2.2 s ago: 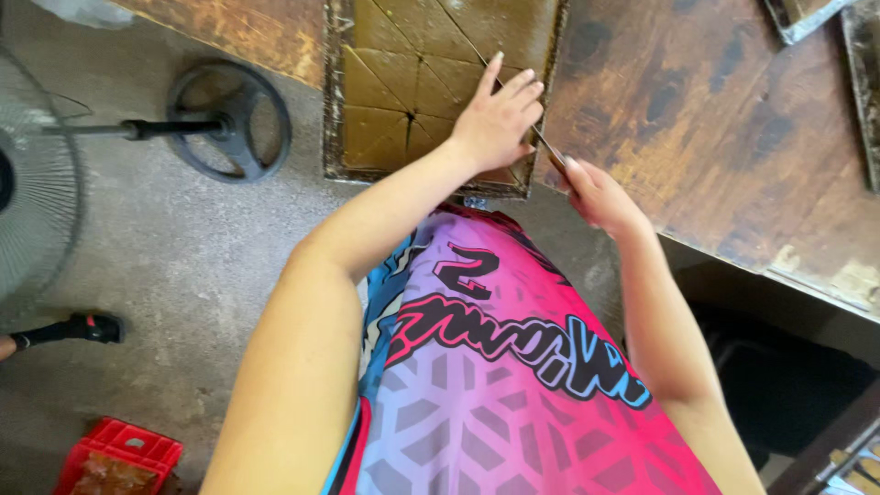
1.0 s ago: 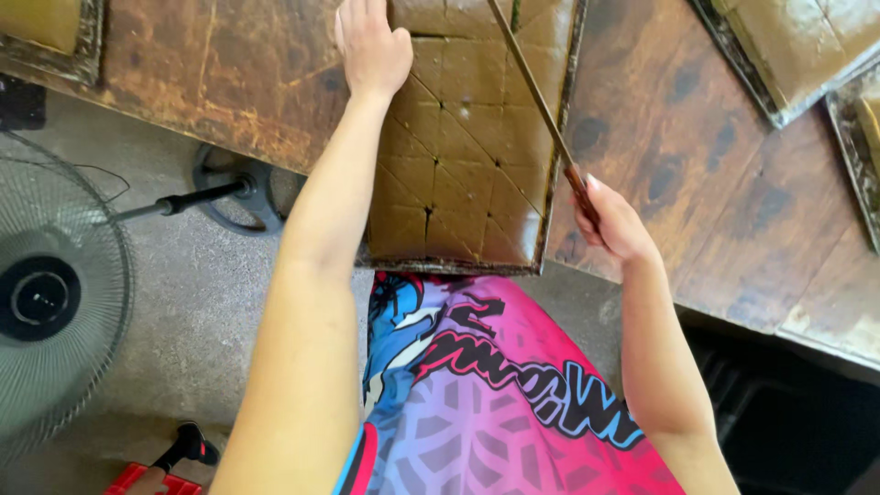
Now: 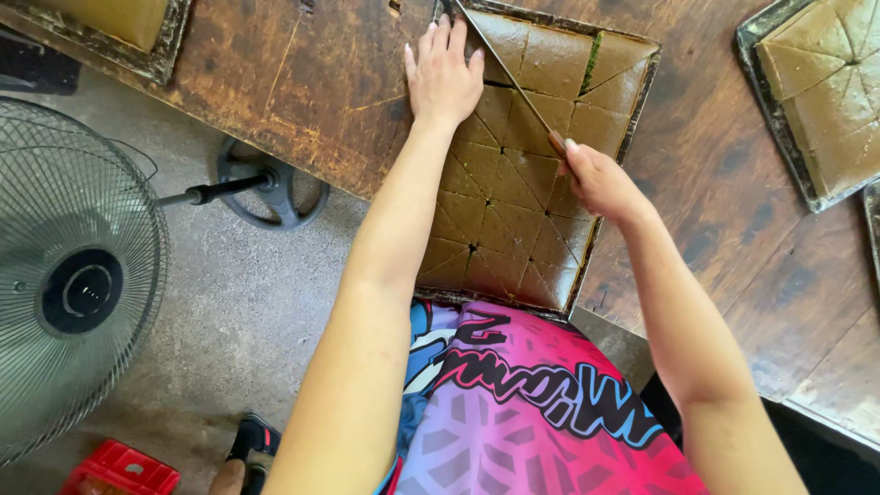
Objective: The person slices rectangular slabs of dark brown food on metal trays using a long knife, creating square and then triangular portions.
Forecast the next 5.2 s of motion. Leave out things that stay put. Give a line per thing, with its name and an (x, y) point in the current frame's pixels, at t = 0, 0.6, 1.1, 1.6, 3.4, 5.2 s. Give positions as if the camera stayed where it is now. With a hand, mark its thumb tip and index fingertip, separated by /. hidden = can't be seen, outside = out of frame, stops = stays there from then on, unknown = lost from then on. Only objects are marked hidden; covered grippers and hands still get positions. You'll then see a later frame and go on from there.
long knife with wooden handle: (517, 88) (523, 98) (528, 99) (534, 102) (555, 145) (589, 114)
left hand: (479, 55)/(458, 20) (479, 52)/(459, 17) (478, 52)/(460, 16) (481, 54)/(465, 21) (593, 242)/(629, 191) (533, 32)/(539, 3)
right hand: (570, 148)/(567, 177) (573, 152)/(569, 182) (578, 155)/(576, 183) (588, 160)/(584, 190) (617, 233)/(607, 255) (636, 178)/(617, 205)

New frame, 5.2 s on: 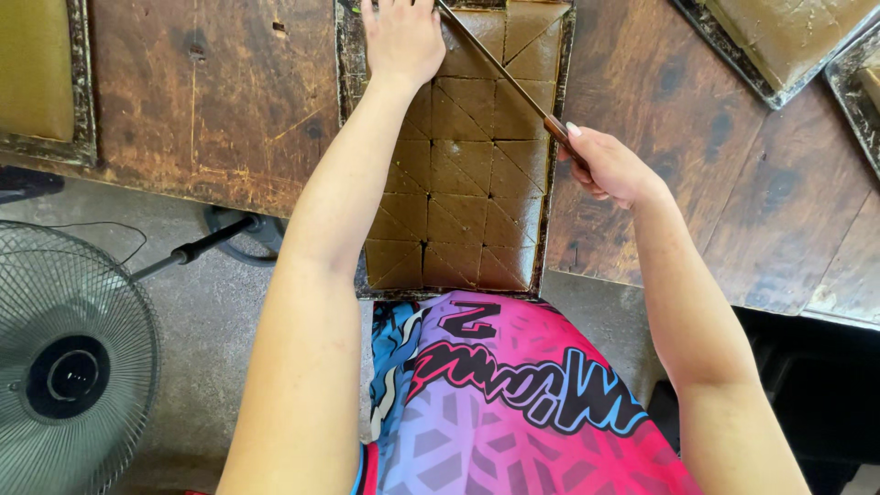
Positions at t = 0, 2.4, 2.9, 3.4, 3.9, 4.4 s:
long knife with wooden handle: (509, 78) (507, 72) (531, 103) (531, 104) (555, 134) (600, 199)
left hand: (435, 16)/outside (438, 10)/outside (438, 6)/outside (488, 76)/(488, 15) (530, 134)/(536, 106) (532, 130)/(535, 100)
right hand: (573, 127)/(566, 158) (565, 128)/(564, 160) (589, 156)/(586, 184) (587, 153)/(583, 181) (606, 178)/(601, 198) (657, 259)/(646, 281)

